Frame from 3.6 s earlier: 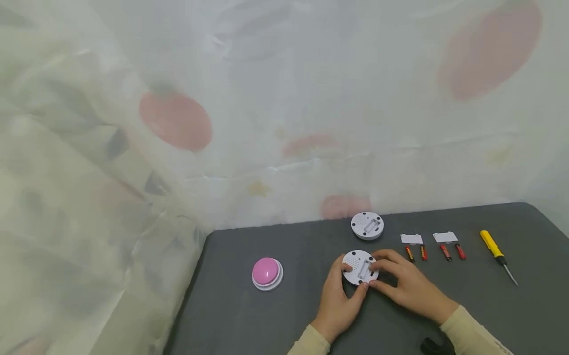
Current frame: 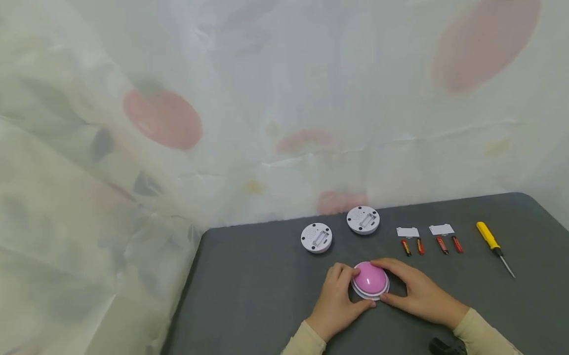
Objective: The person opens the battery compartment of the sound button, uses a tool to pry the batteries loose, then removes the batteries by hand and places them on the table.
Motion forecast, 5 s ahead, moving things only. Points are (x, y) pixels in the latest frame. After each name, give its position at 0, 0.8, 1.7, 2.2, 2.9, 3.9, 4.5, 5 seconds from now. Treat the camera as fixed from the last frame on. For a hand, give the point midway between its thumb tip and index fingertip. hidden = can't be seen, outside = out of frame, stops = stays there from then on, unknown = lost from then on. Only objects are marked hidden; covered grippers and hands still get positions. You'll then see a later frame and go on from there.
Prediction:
white battery cover: hidden hidden (371, 266) (369, 269) (367, 279) (368, 290) hidden hidden
left hand: (364, 292) (361, 283) (355, 272) (360, 279) (364, 295) (362, 281) stops
right hand: (369, 282) (368, 284) (374, 267) (375, 270) (368, 277) (365, 287) (363, 296) (364, 298)

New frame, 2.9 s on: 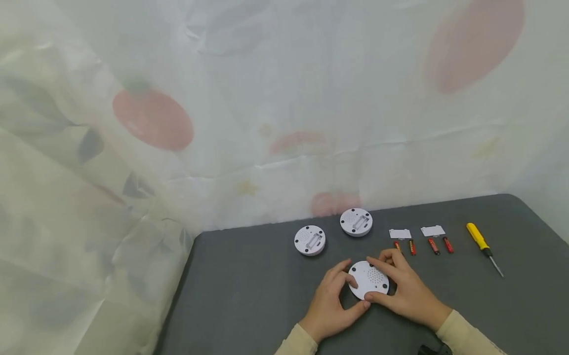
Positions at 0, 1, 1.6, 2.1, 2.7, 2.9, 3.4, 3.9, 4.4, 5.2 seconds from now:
white battery cover: (360, 281) (362, 292) hidden hidden hidden hidden hidden hidden (381, 256) (383, 260)
left hand: (358, 297) (356, 283) (355, 285) (356, 285) (356, 286) (356, 286) (359, 287) (356, 283) (356, 283) unknown
right hand: (361, 279) (358, 289) (356, 298) (357, 300) (354, 299) (355, 299) (354, 299) (363, 282) (374, 263) (379, 268)

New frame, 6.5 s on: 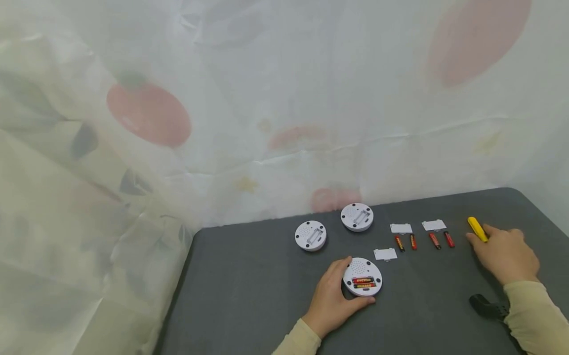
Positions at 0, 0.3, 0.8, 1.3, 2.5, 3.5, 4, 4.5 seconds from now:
yellow-handled screwdriver: (483, 238) (482, 236) (470, 219) (422, 233) (394, 258) (404, 253) stops
red and orange battery: (365, 285) (365, 286) (365, 285) (365, 286) (363, 285) (363, 282) (373, 277) (363, 266)
left hand: (357, 279) (357, 279) (357, 279) (357, 278) (355, 278) (360, 280) (357, 289) (366, 298)
right hand: (477, 232) (477, 234) (464, 221) (410, 233) (384, 257) (395, 249) stops

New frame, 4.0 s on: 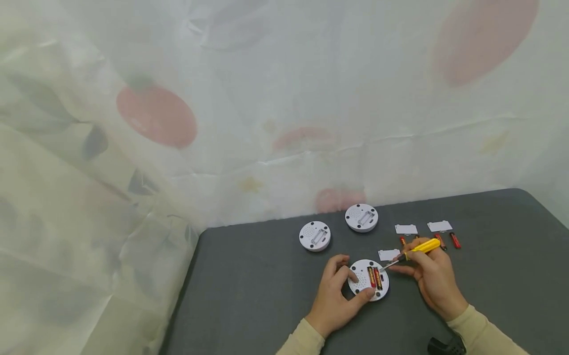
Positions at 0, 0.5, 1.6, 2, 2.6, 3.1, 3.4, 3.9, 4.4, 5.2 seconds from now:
yellow-handled screwdriver: (411, 252) (407, 256) (406, 255) (410, 252) (416, 245) (450, 234) (481, 228) (492, 236) (498, 247) (498, 247)
red and orange battery: (377, 278) (367, 267) stops
left hand: (361, 289) (370, 298) (370, 295) (370, 294) (367, 291) (367, 291) (367, 292) (365, 290) (360, 287) (363, 286)
right hand: (402, 250) (400, 253) (397, 252) (402, 248) (403, 236) (437, 225) (473, 228) (487, 236) (470, 224) (369, 272)

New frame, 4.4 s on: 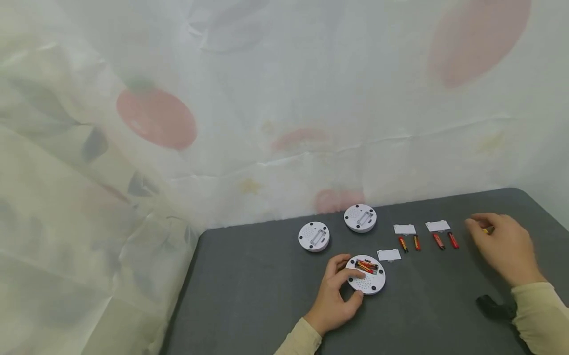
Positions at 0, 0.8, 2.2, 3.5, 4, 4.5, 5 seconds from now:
red and orange battery: (367, 264) (367, 266) (371, 275) (388, 270) (388, 274) hidden hidden
right hand: (468, 223) (368, 272) (365, 279) (382, 281) (381, 285) (379, 280) (366, 276)

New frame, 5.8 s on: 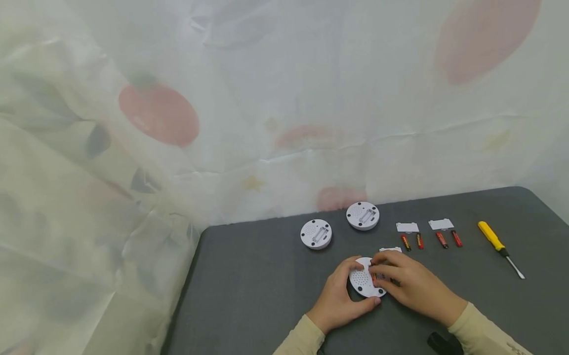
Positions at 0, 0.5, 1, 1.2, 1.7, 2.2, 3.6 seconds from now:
red and orange battery: (373, 275) (375, 273) (378, 271) (379, 271) (382, 267) (399, 266) (404, 274)
right hand: (367, 280) (367, 276) (368, 275) (369, 274) (374, 270) (390, 270) (374, 277)

